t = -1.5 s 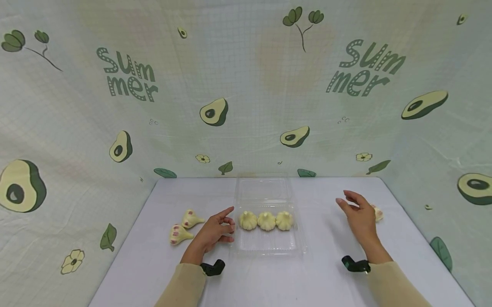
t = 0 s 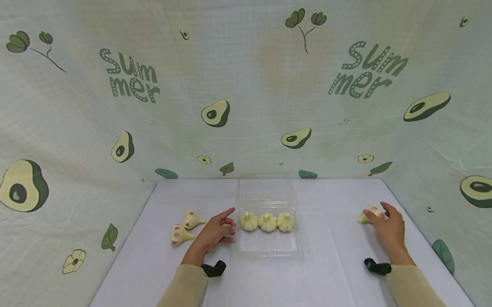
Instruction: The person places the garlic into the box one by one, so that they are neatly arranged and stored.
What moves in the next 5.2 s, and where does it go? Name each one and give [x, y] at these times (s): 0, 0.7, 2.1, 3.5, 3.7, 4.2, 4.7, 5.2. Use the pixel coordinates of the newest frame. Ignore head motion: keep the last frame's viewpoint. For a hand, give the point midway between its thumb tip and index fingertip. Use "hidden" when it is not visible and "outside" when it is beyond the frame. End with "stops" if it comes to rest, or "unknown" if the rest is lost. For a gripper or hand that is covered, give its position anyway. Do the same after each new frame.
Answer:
white garlic bulb: [372, 214] [372, 215] [337, 205] [308, 209] [300, 212] [285, 220] [266, 229] [252, 239]
right hand: [383, 209] [381, 214] [343, 204] [313, 207] [306, 208] [290, 216] [269, 227] [254, 237]

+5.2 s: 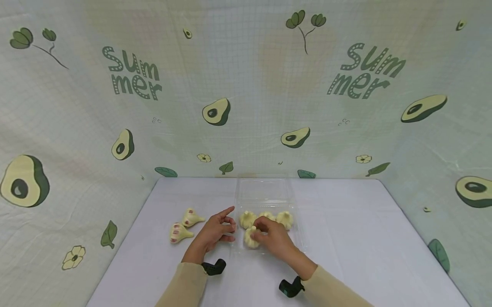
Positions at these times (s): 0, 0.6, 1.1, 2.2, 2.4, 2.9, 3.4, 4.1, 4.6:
right hand: [253, 235] [250, 239] [249, 239] [283, 213] [296, 209] [308, 209] [304, 217] stops

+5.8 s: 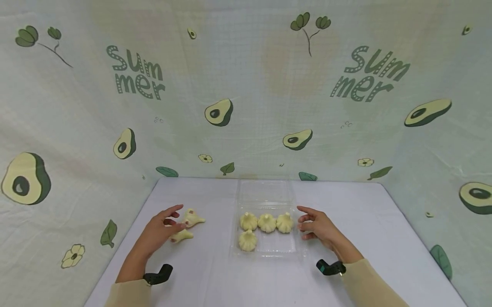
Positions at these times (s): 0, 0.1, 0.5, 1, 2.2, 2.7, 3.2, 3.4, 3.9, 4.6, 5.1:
white garlic bulb: [181, 235] [181, 235] [181, 235] [179, 233] [179, 218] [190, 215] [215, 212] [227, 215] [250, 221] [265, 232] [267, 239]
left hand: [183, 219] [178, 221] [178, 230] [178, 236] [182, 220] [192, 210] [216, 210] [229, 212] [254, 219] [270, 231] [271, 240]

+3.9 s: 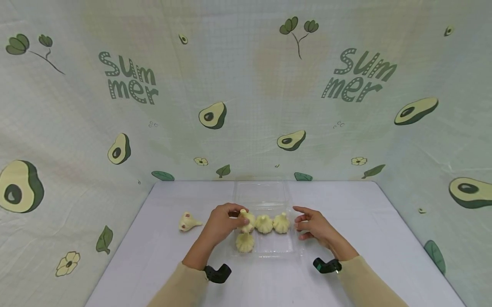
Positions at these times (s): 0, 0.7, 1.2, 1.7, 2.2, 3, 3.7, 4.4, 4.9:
white garlic bulb: [246, 223] [261, 233] [263, 240] stops
left hand: [250, 220] [266, 232] [268, 240] [267, 243] [267, 241] [256, 226] [196, 208] [188, 218] [189, 222]

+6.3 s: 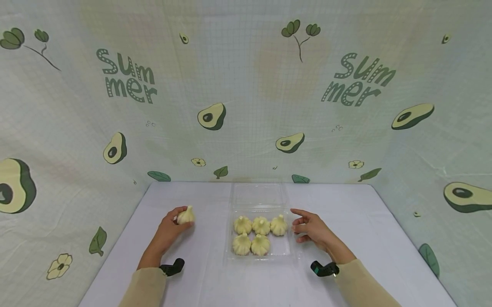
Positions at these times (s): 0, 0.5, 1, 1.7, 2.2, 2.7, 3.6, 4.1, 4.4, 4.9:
white garlic bulb: [186, 217] [191, 216] [198, 216] [221, 216] [241, 218] [260, 227] [281, 239] [283, 242] stops
left hand: [189, 219] [193, 217] [200, 214] [225, 214] [244, 217] [263, 225] [286, 238] [290, 242] [290, 244] [288, 246]

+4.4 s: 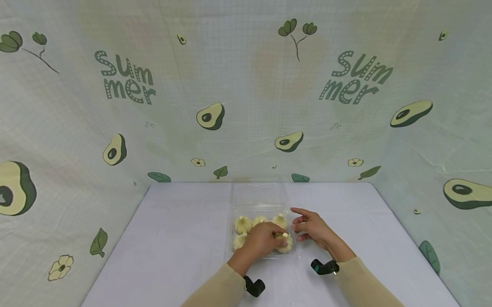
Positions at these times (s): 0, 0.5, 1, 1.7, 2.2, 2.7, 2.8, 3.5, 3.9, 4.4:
left hand: [290, 243] [288, 245] [288, 244] [280, 234] [248, 213] [229, 208] stops

